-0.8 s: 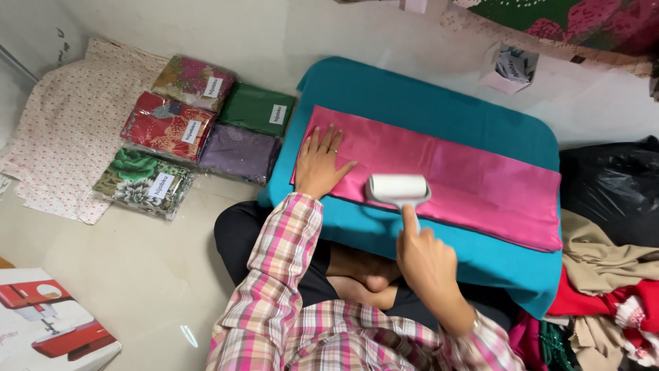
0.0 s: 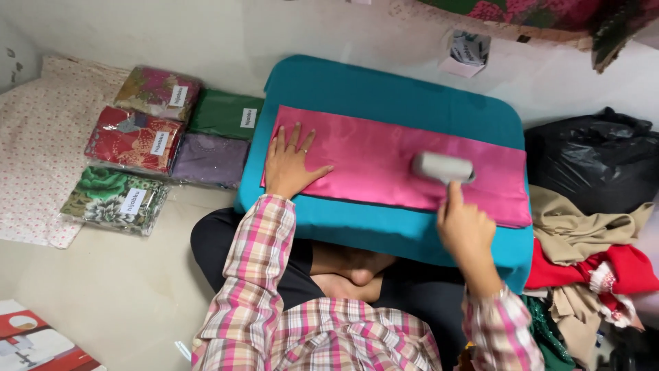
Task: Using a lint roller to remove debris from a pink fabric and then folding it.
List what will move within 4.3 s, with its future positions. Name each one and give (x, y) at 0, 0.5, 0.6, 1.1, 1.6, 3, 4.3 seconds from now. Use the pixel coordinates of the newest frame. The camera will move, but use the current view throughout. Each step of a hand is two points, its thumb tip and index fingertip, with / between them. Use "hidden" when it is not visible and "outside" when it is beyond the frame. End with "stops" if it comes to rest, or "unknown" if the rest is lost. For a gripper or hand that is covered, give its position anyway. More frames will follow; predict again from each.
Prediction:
white lint roller: (446, 172) (484, 200) (503, 180) (513, 208) (524, 188) outside outside
pink satin fabric: (396, 165) (396, 165) (396, 165) (396, 165) (396, 165) (396, 165) (430, 168)
left hand: (332, 170)/(313, 132) (332, 168)/(313, 131) (331, 169)/(313, 131) (331, 168)/(313, 131) (331, 167)/(312, 130) (328, 205)/(324, 166) (243, 107)/(255, 101)
right hand: (442, 205)/(451, 187) (474, 238)/(485, 218) (489, 215)/(498, 197) (492, 250)/(506, 230) (498, 225)/(512, 207) (540, 183)/(537, 174) (619, 178)/(626, 174)

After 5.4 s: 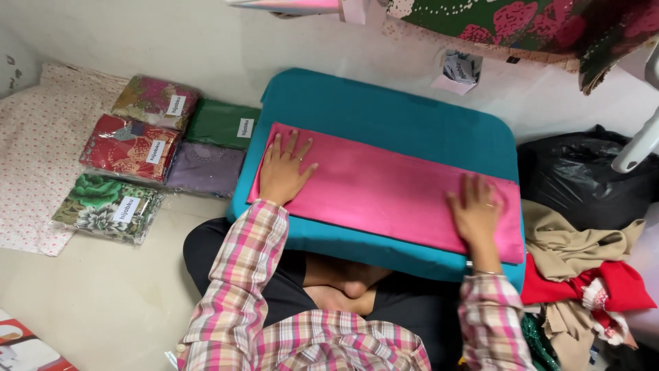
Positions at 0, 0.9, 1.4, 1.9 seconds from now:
pink satin fabric: (389, 193) (339, 174) (329, 179) (327, 180)
left hand: (316, 164)/(310, 140) (312, 138)/(368, 143) (287, 158)/(280, 137) (275, 161)/(269, 125)
right hand: (448, 194)/(467, 177) (369, 214)/(368, 166) (383, 198)/(386, 172) (360, 137)/(359, 143)

